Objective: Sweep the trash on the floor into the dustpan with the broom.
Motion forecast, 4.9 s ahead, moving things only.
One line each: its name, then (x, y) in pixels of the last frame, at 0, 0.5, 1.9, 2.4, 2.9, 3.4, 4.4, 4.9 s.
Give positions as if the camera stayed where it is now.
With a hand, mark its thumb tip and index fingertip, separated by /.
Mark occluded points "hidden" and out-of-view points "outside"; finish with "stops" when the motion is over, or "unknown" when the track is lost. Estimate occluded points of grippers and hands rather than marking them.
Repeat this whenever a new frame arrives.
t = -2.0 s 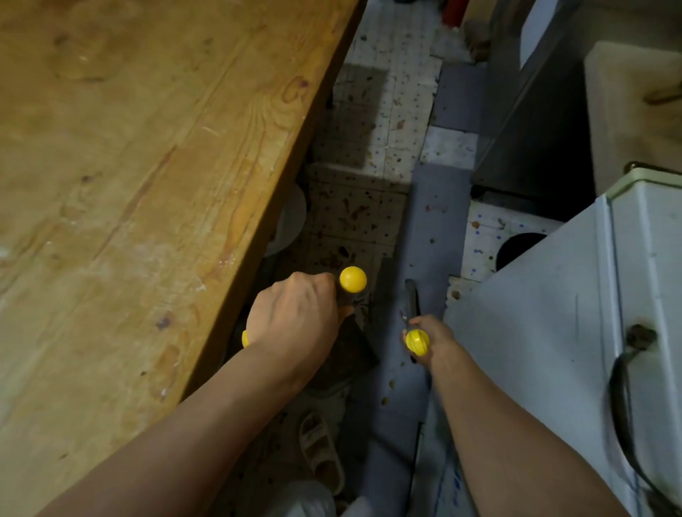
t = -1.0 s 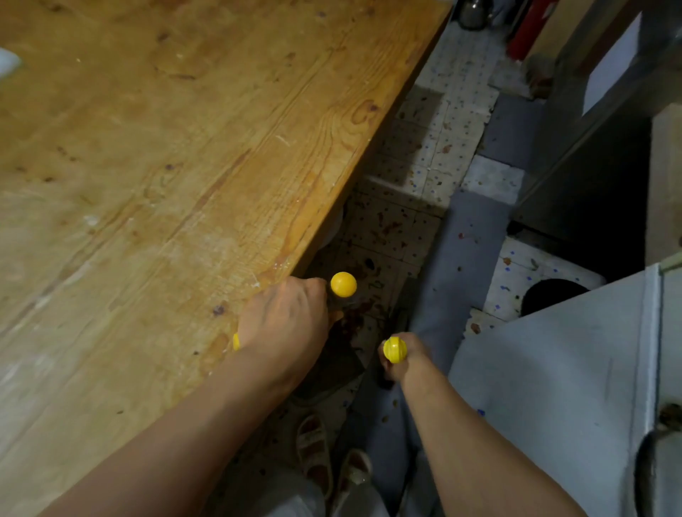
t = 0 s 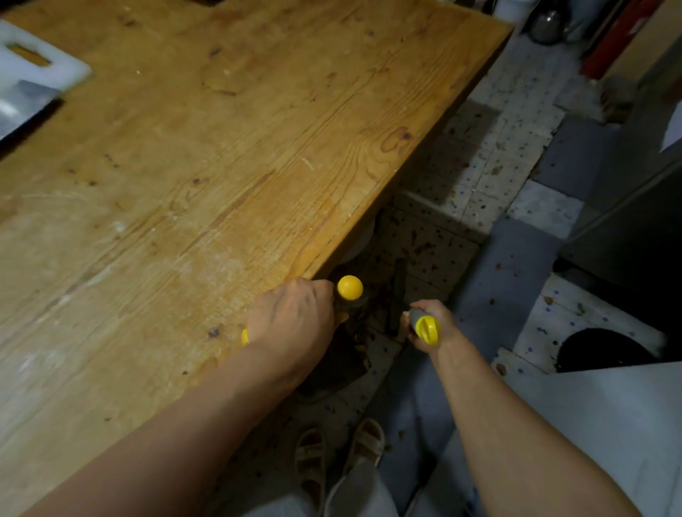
dark dustpan with yellow-tipped long handle: (341, 346) (316, 399) (259, 458) (278, 435) (250, 466) (311, 377) (414, 243) (409, 236)
broom with gray and yellow handle: (407, 311) (389, 352) (364, 378) (391, 344) (363, 389) (375, 352) (451, 250) (442, 243)
pile of reddish-brown scraps: (373, 301) (363, 327) (358, 331) (385, 310) (379, 308) (379, 308) (427, 243) (427, 235)
left hand: (346, 299)/(328, 287) (319, 339)/(307, 332) (264, 405)/(242, 396) (282, 379)/(265, 367) (267, 400)/(253, 382) (314, 326)/(299, 319) (418, 202)/(396, 204) (417, 191)/(394, 191)
right hand: (409, 306)/(409, 309) (391, 345)/(391, 348) (370, 376)/(369, 383) (395, 345)/(395, 353) (373, 391)/(370, 400) (386, 352)/(385, 358) (453, 252)/(454, 253) (449, 243)/(451, 245)

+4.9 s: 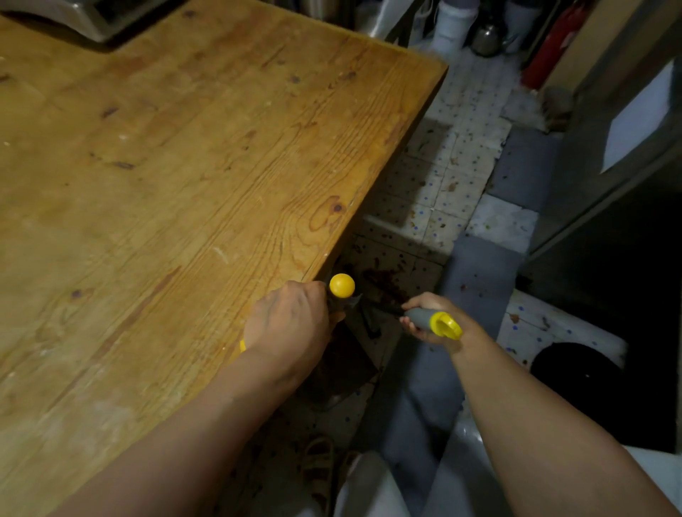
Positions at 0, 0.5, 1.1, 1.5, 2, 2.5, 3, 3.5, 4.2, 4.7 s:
dark dustpan with yellow-tipped long handle: (341, 354) (371, 299) (439, 224) (457, 214) (455, 227) (452, 227) (454, 227) (460, 253) (456, 267) (448, 251)
broom with gray and yellow handle: (394, 311) (395, 284) (447, 234) (456, 223) (466, 260) (473, 254) (483, 256) (507, 297) (473, 324) (467, 289)
pile of reddish-brown scraps: (384, 286) (384, 286) (416, 251) (420, 231) (412, 239) stops
left hand: (346, 297)/(321, 292) (373, 251)/(353, 246) (435, 188)/(419, 191) (455, 179)/(435, 184) (456, 188)/(438, 186) (456, 190)/(441, 184) (466, 192)/(448, 185) (478, 211)/(462, 204) (472, 230)/(456, 219) (468, 213)/(449, 207)
right hand: (402, 310)/(403, 314) (404, 279)/(404, 281) (451, 232)/(454, 232) (457, 229)/(460, 229) (477, 260)/(481, 262) (477, 257)/(483, 260) (490, 259)/(492, 264) (514, 303)/(516, 303) (466, 322)/(469, 324) (467, 288)/(469, 289)

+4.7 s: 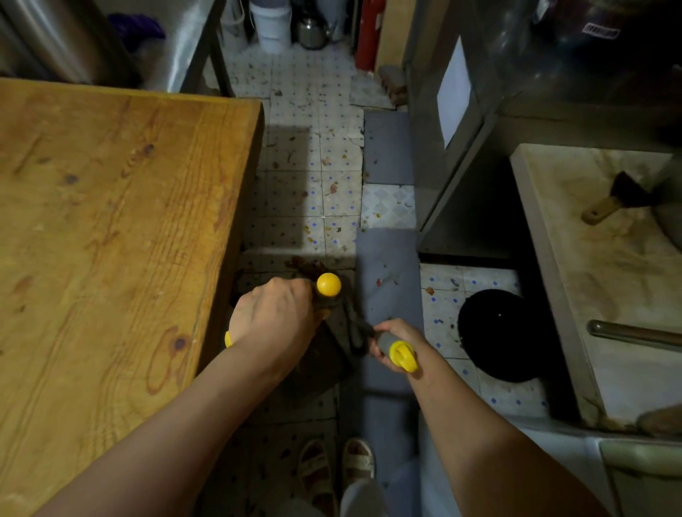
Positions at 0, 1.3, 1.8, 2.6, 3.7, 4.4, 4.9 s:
dark dustpan with yellow-tipped long handle: (324, 348) (336, 271) (327, 295) (438, 317) (480, 304) (478, 287) (470, 286)
broom with gray and yellow handle: (371, 333) (354, 263) (368, 285) (470, 335) (499, 361) (502, 345) (504, 334)
left hand: (328, 298)/(307, 293) (334, 230)/(317, 226) (330, 245)/(311, 242) (460, 270)/(435, 258) (508, 273)/(488, 260) (503, 261)/(485, 250) (492, 255)/(476, 246)
right hand: (370, 332)/(372, 332) (356, 261)/(359, 258) (365, 282)/(369, 278) (467, 332)/(469, 333) (486, 352)/(485, 357) unknown

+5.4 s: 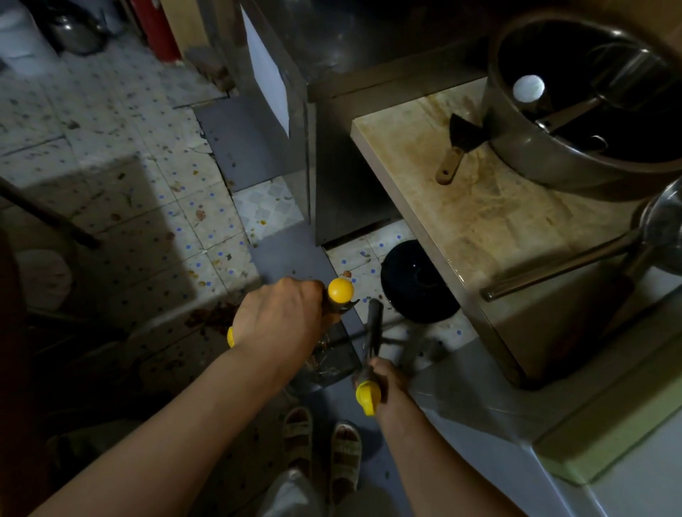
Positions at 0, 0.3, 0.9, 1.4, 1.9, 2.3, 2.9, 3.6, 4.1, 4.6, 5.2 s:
dark dustpan with yellow-tipped long handle: (330, 348) (326, 330) (344, 299) (336, 284) (320, 268) (329, 251) (339, 259) (345, 250) (356, 248) (346, 258) (354, 260)
broom with gray and yellow handle: (372, 350) (371, 324) (411, 308) (386, 297) (375, 271) (380, 247) (380, 277) (384, 281) (380, 282) (389, 277) (392, 290)
left hand: (336, 303)/(316, 295) (335, 290)/(312, 284) (347, 259)/(327, 256) (340, 245)/(321, 242) (324, 226)/(306, 223) (333, 216)/(316, 216) (341, 222)/(324, 221) (351, 207)/(334, 208) (362, 201)/(347, 200) (353, 209)/(336, 211) (365, 213)/(343, 208)
right hand: (365, 364)/(366, 363) (369, 334)/(369, 334) (401, 324)/(405, 326) (382, 311)/(390, 319) (366, 289)/(374, 296) (372, 259)/(384, 262) (379, 284)/(385, 286) (380, 287)/(385, 297) (385, 282)/(387, 289) (385, 288)/(386, 291) (394, 299)/(400, 301)

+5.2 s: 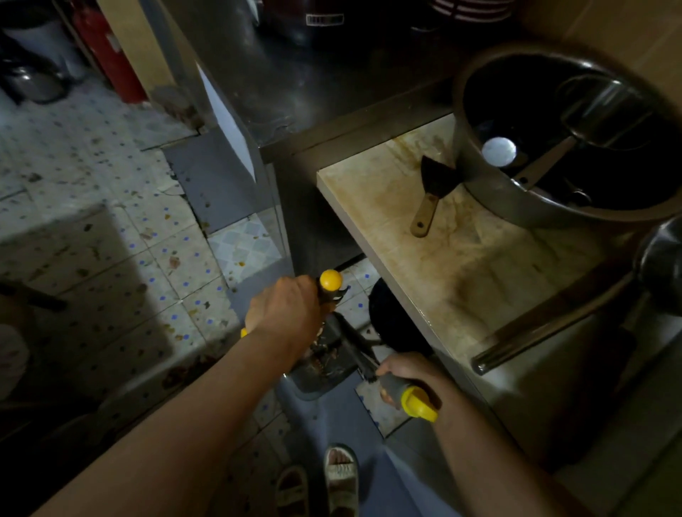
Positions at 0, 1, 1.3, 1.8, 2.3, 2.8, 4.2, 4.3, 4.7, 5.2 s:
dark dustpan with yellow-tipped long handle: (322, 352) (294, 366) (296, 363) (311, 360) (327, 352) (333, 335) (330, 343) (329, 343) (329, 338) (334, 333)
broom with gray and yellow handle: (373, 365) (368, 373) (375, 364) (391, 365) (389, 357) (371, 353) (383, 358) (389, 357) (389, 342) (370, 348)
left hand: (330, 295)/(306, 289) (302, 304)/(280, 303) (302, 305)/(280, 304) (324, 289)/(301, 286) (333, 287)/(314, 282) (346, 267)/(326, 263) (342, 277)/(319, 273) (341, 275)/(318, 271) (342, 269)/(320, 267) (339, 278)/(320, 276)
right hand: (376, 375)/(382, 380) (365, 384)/(367, 389) (373, 374)/(374, 377) (386, 379)/(390, 384) (384, 369)/(392, 374) (378, 348)/(382, 346) (385, 368)/(388, 372) (396, 368)/(398, 370) (385, 350)/(385, 356) (369, 346)/(378, 341)

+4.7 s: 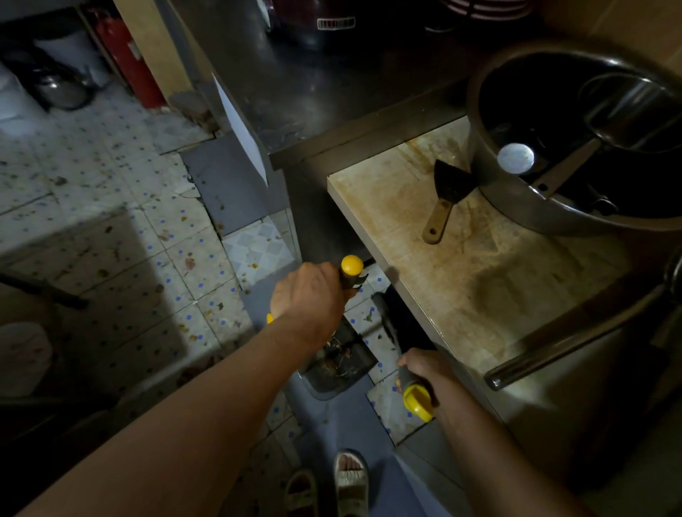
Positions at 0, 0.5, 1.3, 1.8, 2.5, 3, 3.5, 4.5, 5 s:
dark dustpan with yellow-tipped long handle: (337, 350) (342, 344) (330, 362) (331, 367) (321, 382) (252, 426) (173, 489) (13, 475) outside
broom with gray and yellow handle: (400, 352) (381, 357) (383, 371) (398, 381) (383, 404) (336, 408) (300, 406) (185, 372) (140, 347)
left hand: (351, 279)/(328, 276) (348, 287)/(329, 284) (339, 297)/(322, 288) (344, 300)/(324, 292) (334, 310)/(311, 302) (248, 339)/(229, 338) (118, 411)/(96, 423) outside outside
right hand: (395, 361)/(395, 367) (379, 356)/(389, 350) (388, 379)/(390, 381) (403, 394)/(405, 405) (388, 413)/(395, 422) (348, 416)/(351, 418) (306, 406)/(308, 404) (197, 371)/(196, 376) (152, 342)/(150, 347)

